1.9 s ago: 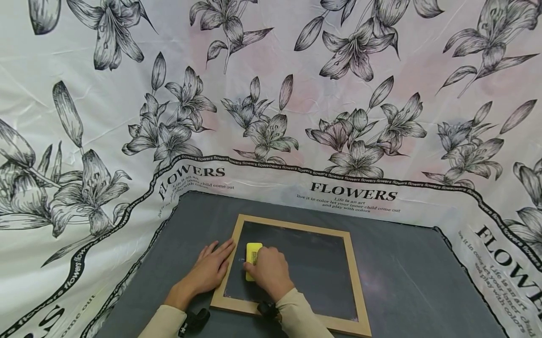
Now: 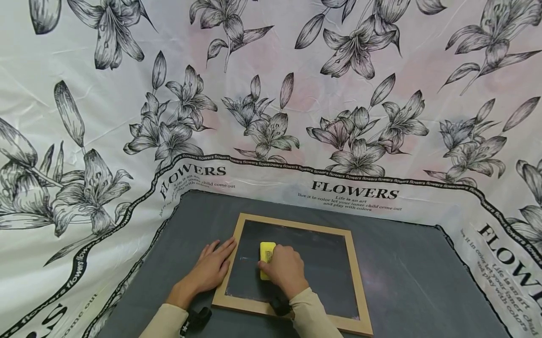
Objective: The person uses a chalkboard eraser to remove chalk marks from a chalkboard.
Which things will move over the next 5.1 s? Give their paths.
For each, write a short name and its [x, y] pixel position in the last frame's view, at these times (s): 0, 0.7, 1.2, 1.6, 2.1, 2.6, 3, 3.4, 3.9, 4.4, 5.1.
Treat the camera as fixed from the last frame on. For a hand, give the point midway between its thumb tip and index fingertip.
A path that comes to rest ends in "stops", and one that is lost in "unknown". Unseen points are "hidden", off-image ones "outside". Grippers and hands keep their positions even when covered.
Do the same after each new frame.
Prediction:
yellow chalkboard eraser: [268, 261] [283, 261] [293, 262] [301, 263] [308, 263] [314, 264] [319, 265] [324, 267] [333, 268] [341, 269] [344, 270]
right hand: [271, 259] [287, 259] [297, 260] [306, 261] [312, 262] [317, 263] [323, 265] [327, 266] [336, 266] [346, 268] [348, 268]

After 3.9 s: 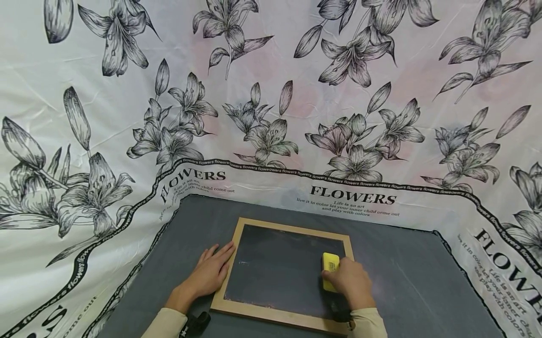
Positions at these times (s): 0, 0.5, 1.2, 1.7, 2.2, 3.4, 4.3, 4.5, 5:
yellow chalkboard eraser: [331, 272] [340, 273] [342, 274] [340, 273] [332, 271] [309, 268] [289, 265] [283, 265] [275, 265]
right hand: [335, 270] [344, 272] [347, 272] [342, 272] [335, 271] [312, 268] [292, 265] [286, 264] [276, 264]

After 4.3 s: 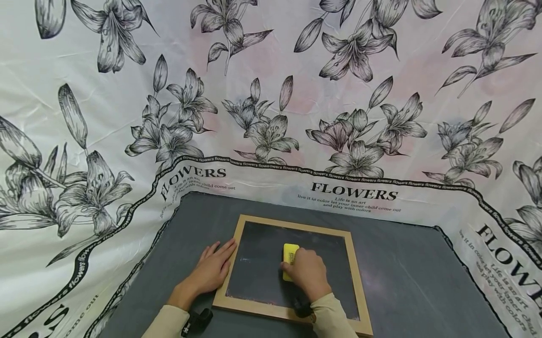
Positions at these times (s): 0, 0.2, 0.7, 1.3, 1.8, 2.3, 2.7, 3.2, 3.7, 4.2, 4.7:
yellow chalkboard eraser: [290, 262] [284, 262] [276, 262] [268, 261] [263, 261] [257, 260] [255, 260] [251, 260] stops
right hand: [293, 262] [288, 261] [278, 261] [270, 260] [265, 260] [260, 259] [257, 258] [254, 257] stops

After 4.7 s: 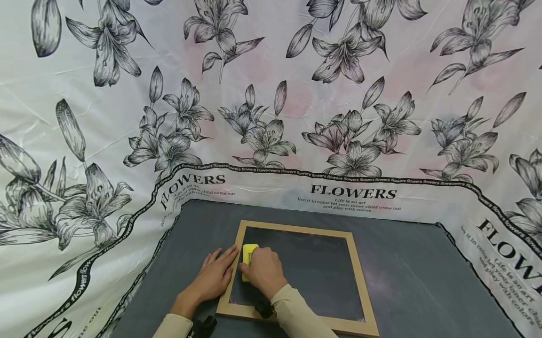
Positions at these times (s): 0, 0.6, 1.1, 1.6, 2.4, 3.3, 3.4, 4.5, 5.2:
yellow chalkboard eraser: [250, 263] [260, 264] [269, 265] [280, 266] [296, 267] [321, 269] [325, 270] [347, 274] [343, 273]
right hand: [252, 261] [262, 262] [272, 262] [283, 263] [300, 264] [325, 268] [330, 268] [352, 273] [346, 273]

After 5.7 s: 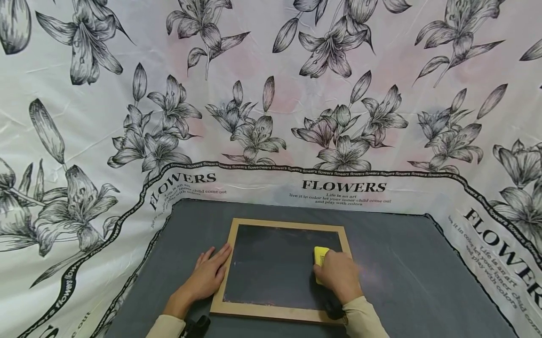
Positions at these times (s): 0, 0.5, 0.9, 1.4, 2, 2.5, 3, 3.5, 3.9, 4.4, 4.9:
yellow chalkboard eraser: [323, 266] [308, 264] [296, 264] [286, 263] [273, 262] [259, 262] [251, 260] [245, 260] [244, 261] [242, 268] [242, 282]
right hand: [327, 265] [311, 263] [298, 263] [289, 263] [275, 263] [262, 262] [255, 262] [252, 259] [251, 262] [248, 268] [245, 281]

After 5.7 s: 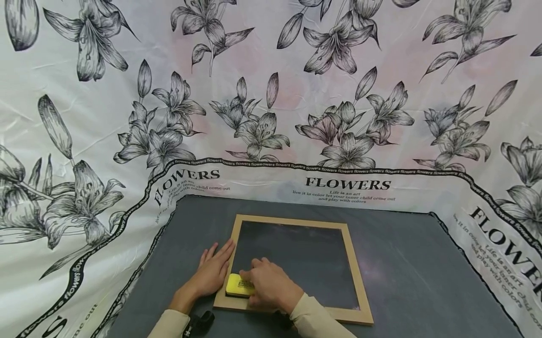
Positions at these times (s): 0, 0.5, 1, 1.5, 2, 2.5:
yellow chalkboard eraser: [243, 286] [254, 265] [295, 230] [351, 227] [377, 246] [374, 261]
right hand: [247, 286] [259, 266] [298, 230] [354, 224] [381, 241] [379, 259]

